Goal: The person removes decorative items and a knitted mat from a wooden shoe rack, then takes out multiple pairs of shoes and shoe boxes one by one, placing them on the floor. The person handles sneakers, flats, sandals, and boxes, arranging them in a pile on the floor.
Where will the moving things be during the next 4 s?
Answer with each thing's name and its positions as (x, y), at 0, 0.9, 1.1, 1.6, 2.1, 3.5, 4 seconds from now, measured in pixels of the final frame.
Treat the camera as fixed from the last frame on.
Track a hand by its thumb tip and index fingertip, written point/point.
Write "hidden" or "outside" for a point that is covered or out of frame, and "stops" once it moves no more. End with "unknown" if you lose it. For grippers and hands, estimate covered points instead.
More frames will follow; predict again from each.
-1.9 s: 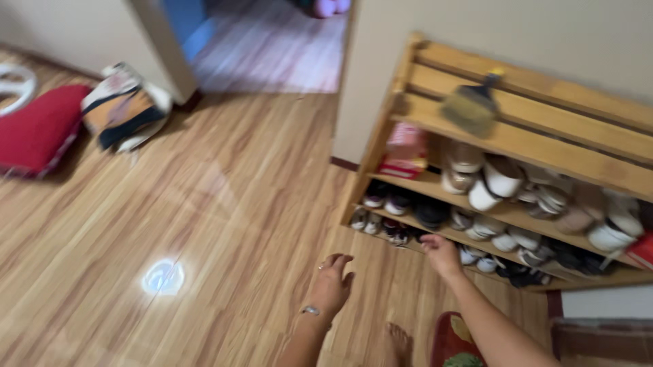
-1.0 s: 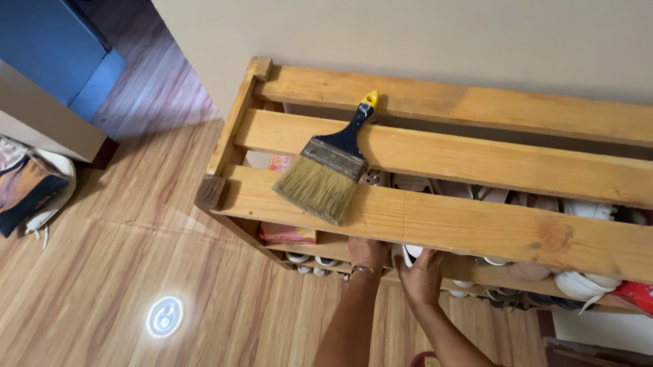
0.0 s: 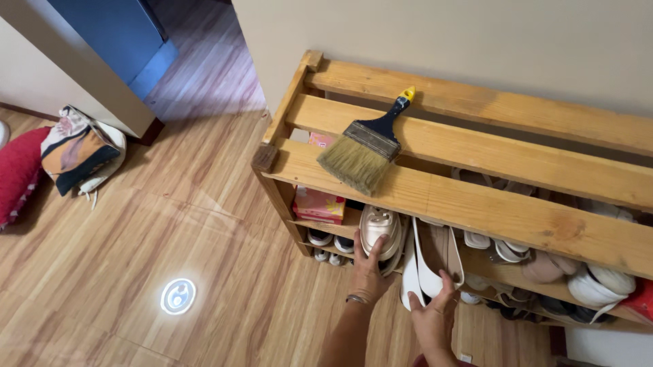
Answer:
pair of gold sneakers: (382, 234) (326, 304) (239, 351) outside outside outside outside
pair of white loafers: (433, 260) (383, 323) (311, 342) outside outside outside outside
left hand: (395, 276)/(385, 235) outside/(320, 348) outside outside outside outside outside
right hand: (409, 294)/(445, 271) outside/(394, 346) outside/(332, 366) outside outside outside outside

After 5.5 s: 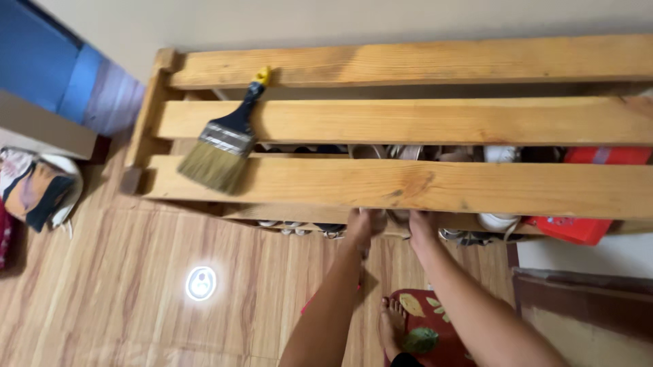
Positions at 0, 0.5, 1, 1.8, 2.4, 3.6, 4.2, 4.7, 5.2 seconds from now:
hot pink shoe box: (307, 326) (307, 326) (307, 326) hidden hidden (305, 294) (194, 309) (122, 350) (134, 346)
pair of beige chain-trim mules: (369, 189) (252, 335) outside outside outside hidden outside stops
pair of glittery strap sandals: (408, 189) (286, 307) outside outside outside hidden outside stops
white tissue paper: hidden hidden hidden hidden hidden hidden (258, 264) (214, 324) (214, 324)
left hand: (372, 199)/(374, 199) (277, 353)/(283, 340) outside outside outside (315, 320)/(302, 292) (246, 316)/(245, 312) (183, 361)/(177, 358) (180, 339)/(180, 340)
right hand: (410, 199)/(417, 190) (323, 320)/(329, 306) outside outside outside/(183, 364) (325, 306)/(336, 303) (247, 313)/(248, 289) (180, 354)/(192, 328) (200, 360)/(193, 343)

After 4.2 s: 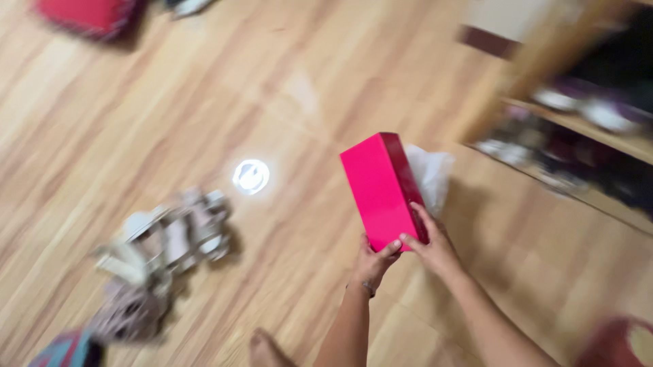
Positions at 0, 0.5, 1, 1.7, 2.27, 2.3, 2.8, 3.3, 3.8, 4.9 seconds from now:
hot pink shoe box: (383, 192) (248, 197) (246, 198) (253, 185) stops
pink patterned box lid: hidden (300, 270) (300, 270) (300, 270) (306, 267) (303, 260) (270, 194) (258, 194) (243, 182) (243, 182)
white tissue paper: (431, 177) (324, 223) (324, 223) (314, 247) (281, 250) (274, 243) (234, 197) (226, 209) stops
small crumpled paper wad: hidden hidden (264, 250) (271, 247) (277, 207) (278, 205) (283, 169) (277, 176) hidden hidden
left hand: (396, 241)/(379, 231) (269, 247)/(253, 237) (260, 215)/(254, 216) (272, 257)/(266, 247) (290, 257)/(291, 245) (286, 251)/(292, 241) (269, 213)/(280, 212) (264, 225)/(254, 209) (286, 190)/(288, 173) outside
right hand: (398, 237)/(412, 203) (273, 237)/(295, 212) (278, 255)/(279, 231) (325, 250)/(340, 235) (298, 265)/(311, 245) (292, 264)/(307, 240) (250, 205)/(251, 179) (282, 207)/(291, 182) (460, 213)/(476, 192) outside

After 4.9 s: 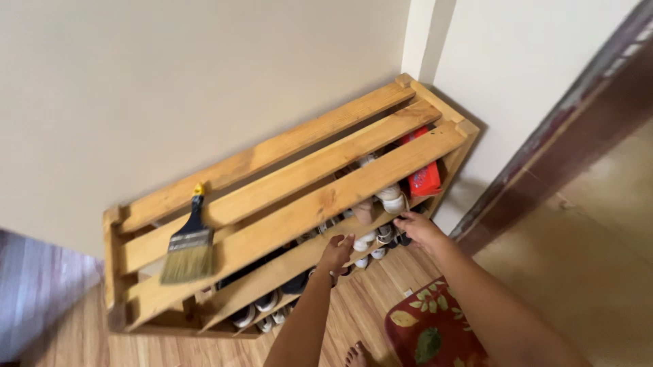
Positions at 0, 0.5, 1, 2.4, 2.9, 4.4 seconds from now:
pair of tan flats: (362, 208) (347, 204) (345, 215) outside outside outside
pair of white sneakers: (388, 194) (376, 190) (374, 201) outside outside outside
left hand: (353, 234)/(344, 237) (344, 212)/(338, 219) (347, 219)/(344, 224) outside outside outside
right hand: (394, 219)/(398, 215) (383, 185)/(384, 183) (379, 201)/(379, 196) outside outside outside

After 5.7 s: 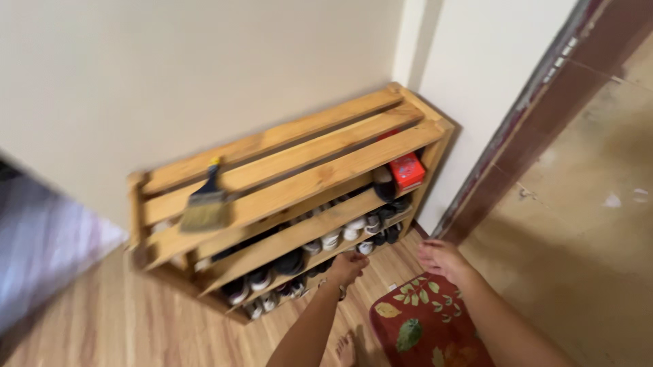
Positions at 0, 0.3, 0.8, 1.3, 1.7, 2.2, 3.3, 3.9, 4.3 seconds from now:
red printed shoe box: (403, 163) (403, 163) (405, 172) (400, 172) (388, 195) (414, 201) (441, 186) (446, 190) (441, 202)
black slingback shoe: (383, 181) (383, 181) (390, 190) (393, 211) (377, 216) (424, 225) (453, 199) (429, 198) (428, 211)
left hand: (367, 260)/(364, 261) (385, 228)/(379, 226) (393, 212)/(387, 205) (389, 228)/(382, 212) (375, 213)/(372, 228) (412, 221)/(409, 226) (442, 214)/(429, 220) (452, 224)/(431, 225) (451, 243)/(424, 239)
right hand: (420, 247)/(420, 244) (415, 218)/(415, 221) (414, 197)/(423, 209) (406, 187)/(414, 188) (407, 210)/(396, 213) (445, 207)/(428, 216) (411, 175)/(408, 173) (420, 175)/(413, 171) (432, 174)/(422, 169)

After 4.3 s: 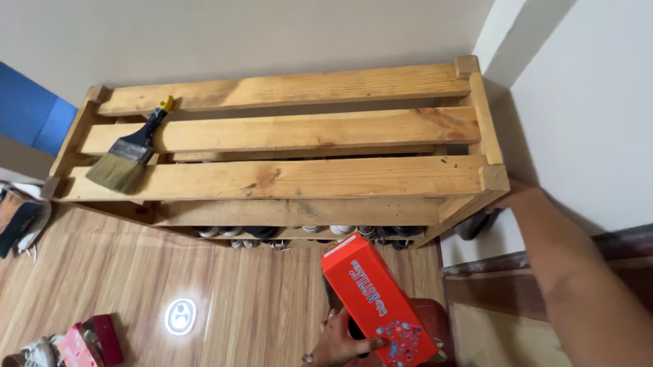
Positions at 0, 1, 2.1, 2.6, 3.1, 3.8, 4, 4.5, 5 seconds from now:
red printed shoe box: (377, 301) outside outside outside outside outside outside outside outside
black slingback shoe: (341, 306) (276, 345) outside outside outside outside outside outside outside
black slingback shoe: (477, 221) (444, 288) outside outside outside outside outside outside outside
left hand: (383, 346)/(370, 307) outside outside outside outside outside outside outside outside
right hand: (491, 209)/(485, 193) (443, 273)/(433, 252) (57, 349)/(68, 365) outside outside outside outside outside outside

